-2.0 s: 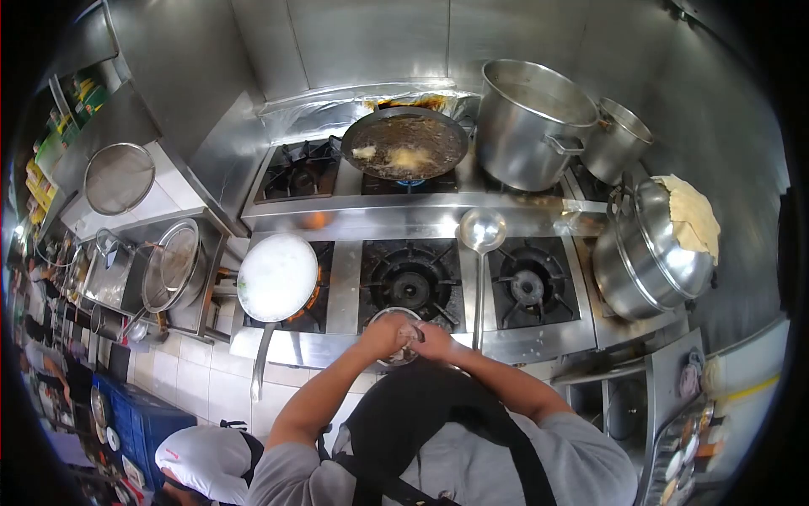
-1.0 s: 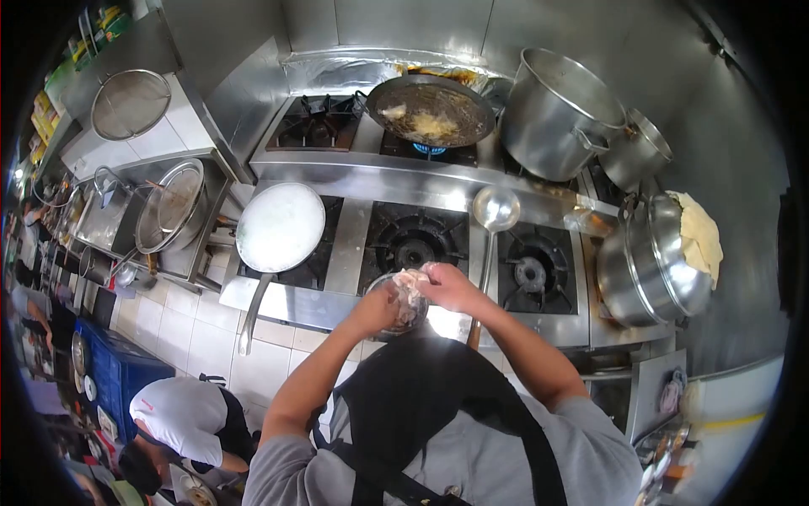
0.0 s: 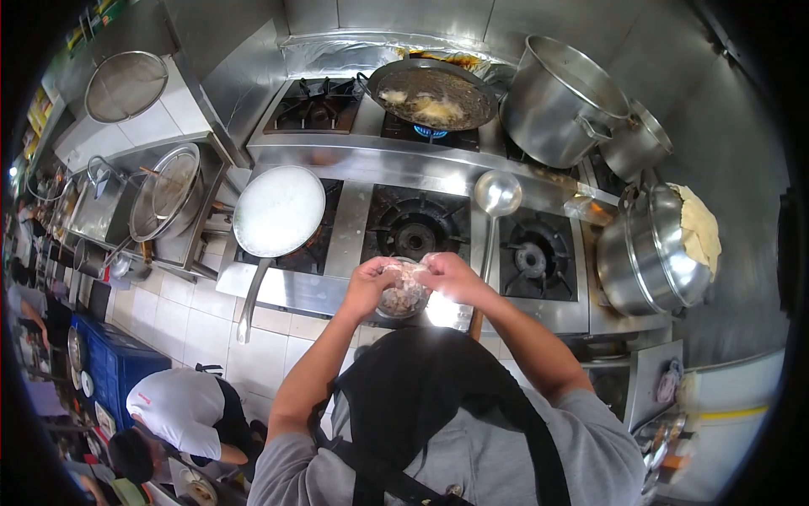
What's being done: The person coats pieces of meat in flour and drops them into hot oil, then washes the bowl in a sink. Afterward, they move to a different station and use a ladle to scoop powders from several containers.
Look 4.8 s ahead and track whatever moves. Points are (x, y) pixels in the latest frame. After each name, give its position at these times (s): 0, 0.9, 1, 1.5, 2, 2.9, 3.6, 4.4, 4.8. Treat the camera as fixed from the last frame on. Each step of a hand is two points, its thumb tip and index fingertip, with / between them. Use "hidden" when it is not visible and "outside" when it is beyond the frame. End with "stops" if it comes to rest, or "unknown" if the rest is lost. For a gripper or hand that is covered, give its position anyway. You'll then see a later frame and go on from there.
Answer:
floured meat piece: (407, 269) (421, 268) (418, 270) (415, 272) (405, 277) (398, 272) (415, 260) (438, 209) hidden
left hand: (397, 274)/(400, 267) (400, 299)/(400, 292) (406, 289)/(409, 267) (410, 283)/(409, 283) (396, 270)/(408, 274) (383, 251)/(402, 268) (416, 263)/(416, 250) (439, 216)/(442, 210) (417, 91)/(410, 89)
right hand: (415, 278)/(421, 281) (426, 270)/(419, 268) (423, 271)/(417, 271) (415, 273)/(419, 276) (409, 275)/(415, 267) (403, 294)/(398, 280) (427, 266)/(429, 268) (450, 252)/(453, 229) (499, 290)/(502, 277)

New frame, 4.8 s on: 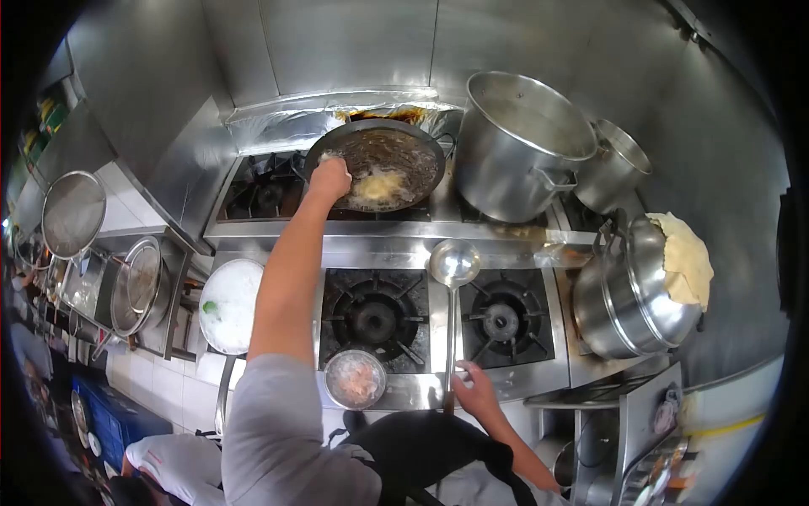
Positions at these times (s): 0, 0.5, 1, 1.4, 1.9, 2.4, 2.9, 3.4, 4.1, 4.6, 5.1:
floured meat piece: hidden hidden hidden hidden (352, 367) (358, 362) (346, 365) (345, 380) (366, 288) (382, 162) hidden
left hand: (350, 172)/(343, 168) (325, 161)/(319, 155) (368, 382)/(368, 366) (359, 385)/(360, 375) (353, 372)/(357, 365) (352, 362)/(363, 360) (346, 372)/(351, 364) (344, 392)/(353, 378) (373, 295)/(373, 279) (384, 153)/(379, 153) (359, 129)/(354, 127)
right hand: (453, 377)/(458, 362) (429, 390)/(432, 377) (379, 381)/(375, 371) (379, 378)/(376, 360) (356, 378)/(355, 367) (356, 369)/(361, 360) (351, 395)/(350, 386) (343, 384)/(349, 379) (405, 329)/(396, 328) (473, 386)/(466, 389) (451, 377)/(446, 375)

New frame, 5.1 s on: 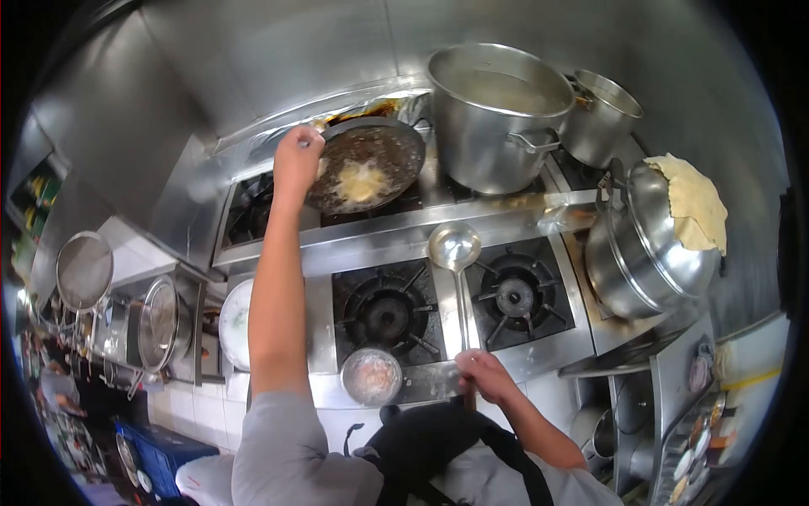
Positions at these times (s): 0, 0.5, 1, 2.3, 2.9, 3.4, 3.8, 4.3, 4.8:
floured meat piece: hidden hidden hidden (387, 368) (328, 190) hidden hidden hidden hidden
left hand: (318, 137)/(315, 136) (384, 384)/(383, 371) (390, 379)/(383, 363) (367, 354)/(376, 359) (326, 180)/(323, 181) (304, 170)/(300, 169) (383, 377)/(382, 370) (384, 380)/(383, 371) (364, 374)/(363, 364)
right hand: (460, 363)/(456, 362) (390, 381)/(396, 374) (403, 364)/(400, 355) (389, 371)/(387, 361) (416, 367)/(416, 356) (419, 373)/(418, 363) (398, 369)/(406, 375) (398, 370)/(405, 373) (381, 380)/(375, 356)

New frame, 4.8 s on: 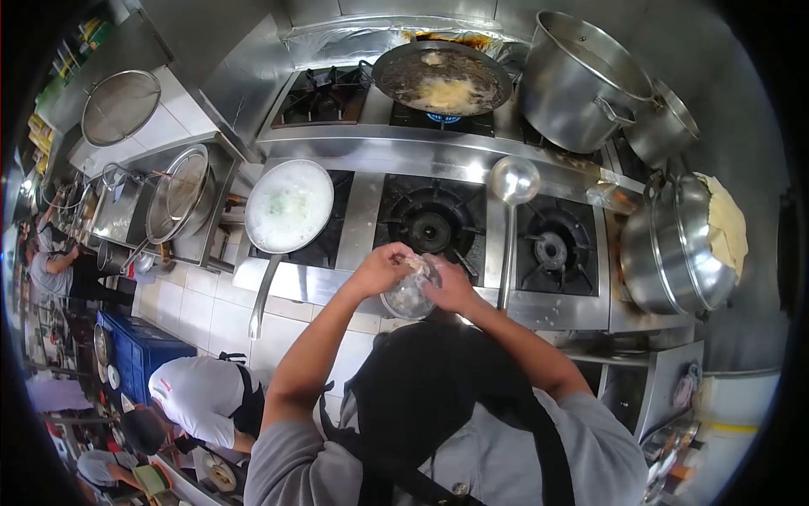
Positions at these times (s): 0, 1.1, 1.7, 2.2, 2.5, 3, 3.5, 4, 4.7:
floured meat piece: (417, 266) (407, 275) (423, 270) (418, 264) (415, 257) (410, 268) (419, 268) (420, 112) hidden
left hand: (411, 273)/(412, 262) (405, 271)/(407, 262) (404, 291)/(402, 289) (419, 288)/(419, 269) (410, 296)/(411, 284) (398, 251)/(415, 255) (409, 255)/(418, 256) (421, 94)/(420, 102) (405, 56)/(401, 50)
right hand: (426, 283)/(426, 257) (409, 293)/(415, 286) (423, 274)/(430, 275) (413, 269)/(422, 277) (412, 263)/(424, 271) (408, 286)/(412, 275) (420, 271)/(418, 266) (469, 255)/(468, 242) (493, 287)/(493, 279)

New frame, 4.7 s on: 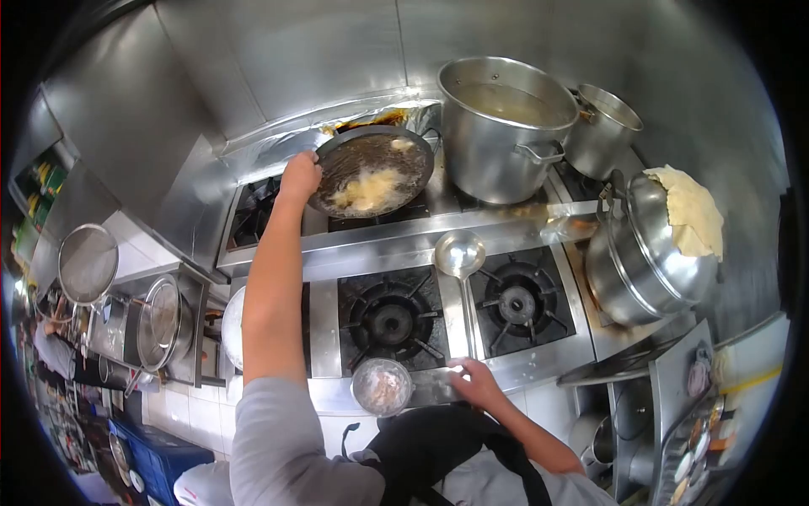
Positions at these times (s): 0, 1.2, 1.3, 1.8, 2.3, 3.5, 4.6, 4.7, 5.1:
floured meat piece: hidden (395, 379) (392, 380) (381, 379) (379, 379) (362, 173) hidden hidden hidden
left hand: (317, 169)/(313, 163) (392, 381)/(387, 372) (388, 385)/(381, 378) (373, 387)/(373, 380) (373, 369)/(386, 368) (360, 165)/(353, 162) (392, 392)/(393, 384) (390, 388)/(389, 384) (382, 382)/(382, 371)
right hand: (450, 374)/(450, 364) (399, 386)/(398, 370) (396, 392)/(397, 375) (388, 384)/(390, 377) (385, 388)/(388, 380) (459, 378)/(460, 374) (406, 379)/(395, 364) stops

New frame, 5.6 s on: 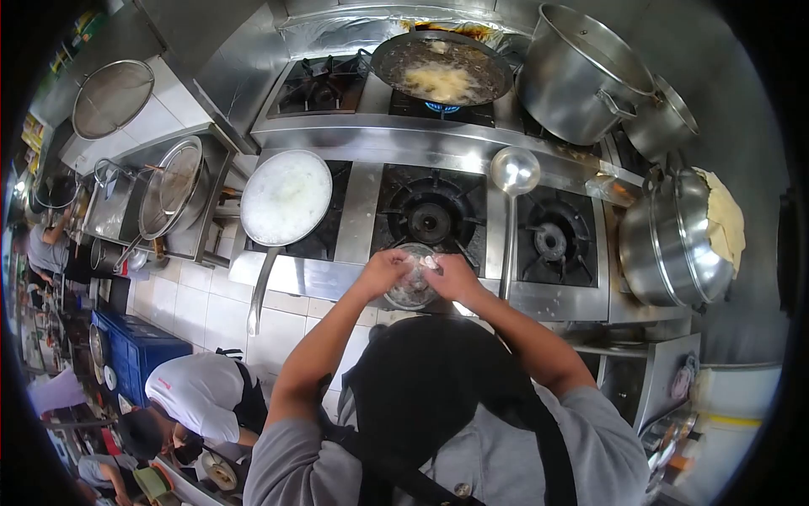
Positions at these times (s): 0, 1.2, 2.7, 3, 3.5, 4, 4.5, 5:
floured meat piece: (427, 263) (457, 241) (423, 259) (431, 133) (446, 65) hidden hidden hidden
left hand: (412, 265)/(414, 262) (413, 174)/(412, 178) (410, 213)/(418, 230) (439, 119)/(434, 124) (446, 58)/(445, 54) (435, 240)/(435, 234) (420, 292)/(423, 287) (406, 298)/(415, 295)
right hand: (426, 271)/(434, 268) (450, 245)/(444, 247) (425, 264)/(425, 251) (470, 270)/(471, 262) (507, 295)/(505, 291) (447, 282)/(442, 277) (438, 276)/(433, 258) (438, 275)/(432, 258)

